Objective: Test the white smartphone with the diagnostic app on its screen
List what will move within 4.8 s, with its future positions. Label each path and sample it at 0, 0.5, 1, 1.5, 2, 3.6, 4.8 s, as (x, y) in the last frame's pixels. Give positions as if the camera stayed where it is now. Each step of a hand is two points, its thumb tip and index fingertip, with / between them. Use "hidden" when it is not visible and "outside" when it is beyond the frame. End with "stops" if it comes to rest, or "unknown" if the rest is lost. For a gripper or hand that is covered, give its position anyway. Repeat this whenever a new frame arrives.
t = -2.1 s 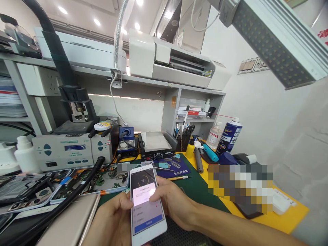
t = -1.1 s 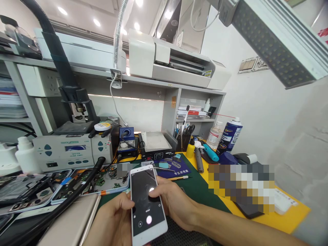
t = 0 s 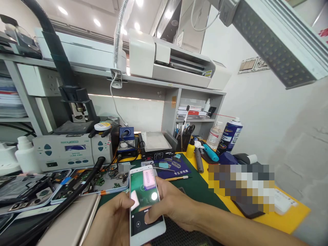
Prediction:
left hand: (141, 197)/(150, 186) (140, 197)/(149, 186) (140, 198)/(145, 195) (140, 198)/(150, 188) (143, 199)/(150, 190) (146, 221)/(152, 188) (143, 211)/(153, 191)
right hand: (143, 229)/(139, 192) (144, 223)/(141, 193) (147, 221)/(139, 189) (150, 213)/(139, 187) (152, 208)/(137, 186) (154, 213)/(138, 188) (152, 204)/(140, 188)

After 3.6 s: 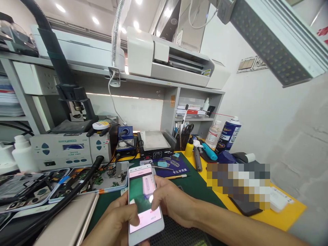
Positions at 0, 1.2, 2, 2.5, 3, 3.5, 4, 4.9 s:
left hand: (144, 219)/(150, 187) (142, 209)/(151, 189) (143, 191)/(151, 193) (149, 189)/(153, 190) (146, 186)/(152, 186) (144, 186)/(153, 186) (145, 186)/(152, 184) (143, 183)/(152, 184)
right hand: (152, 211)/(136, 186) (150, 202)/(138, 186) (146, 190)/(141, 186) (146, 188)/(135, 185) (145, 193)/(135, 185) (144, 188)/(136, 183) (135, 197)/(134, 184) (145, 186)/(137, 183)

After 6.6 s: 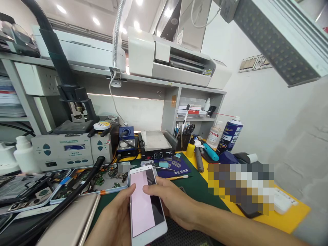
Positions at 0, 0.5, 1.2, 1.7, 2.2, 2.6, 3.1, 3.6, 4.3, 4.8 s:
right hand: (142, 190)/(137, 187) (148, 196)/(139, 186) (145, 185)/(137, 186) (150, 221)/(138, 189) (152, 209)/(139, 188) (149, 193)/(140, 188) (152, 212)/(137, 189) (150, 206)/(137, 188) (150, 210)/(137, 189) (152, 209)/(138, 189)

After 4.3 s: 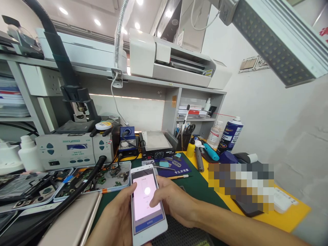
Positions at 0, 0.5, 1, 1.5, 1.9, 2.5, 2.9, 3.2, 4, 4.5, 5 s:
right hand: (151, 208)/(138, 187) (153, 206)/(140, 188) (151, 196)/(142, 186) (149, 194)/(140, 187) (152, 197)/(141, 186) (152, 199)/(140, 186) (152, 205)/(139, 186) (152, 203)/(139, 187) (151, 197)/(140, 185) stops

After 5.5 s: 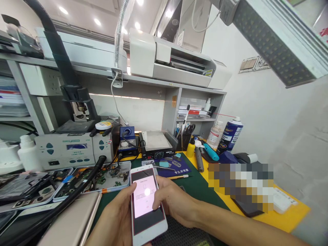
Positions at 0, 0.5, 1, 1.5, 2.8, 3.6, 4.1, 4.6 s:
white smartphone: (147, 204) (147, 204) (145, 199) (145, 194) (141, 199) (141, 199) (143, 199) (145, 198)
left hand: (147, 185)/(154, 183) (146, 184)/(155, 183) (147, 184)/(156, 186) (143, 174)/(163, 193) (139, 176)/(162, 196) (137, 175)/(161, 188) (143, 183)/(163, 191) (145, 184)/(163, 191)
right hand: (153, 209)/(138, 188) (153, 194)/(140, 185) (157, 192)/(140, 185) (159, 184)/(140, 179) (155, 191)/(136, 182) (145, 194)/(134, 187) (151, 194)/(136, 187) (155, 164)/(134, 187)

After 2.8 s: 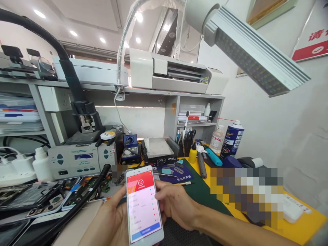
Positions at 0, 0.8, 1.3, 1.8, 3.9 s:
left hand: (141, 184)/(163, 203) (138, 182)/(162, 196) (144, 191)/(164, 198) (146, 192)/(164, 199) (139, 184)/(159, 195)
right hand: (156, 199)/(138, 190) (147, 201)/(137, 194) (152, 201)/(138, 195) (155, 172)/(136, 195) (152, 183)/(139, 200)

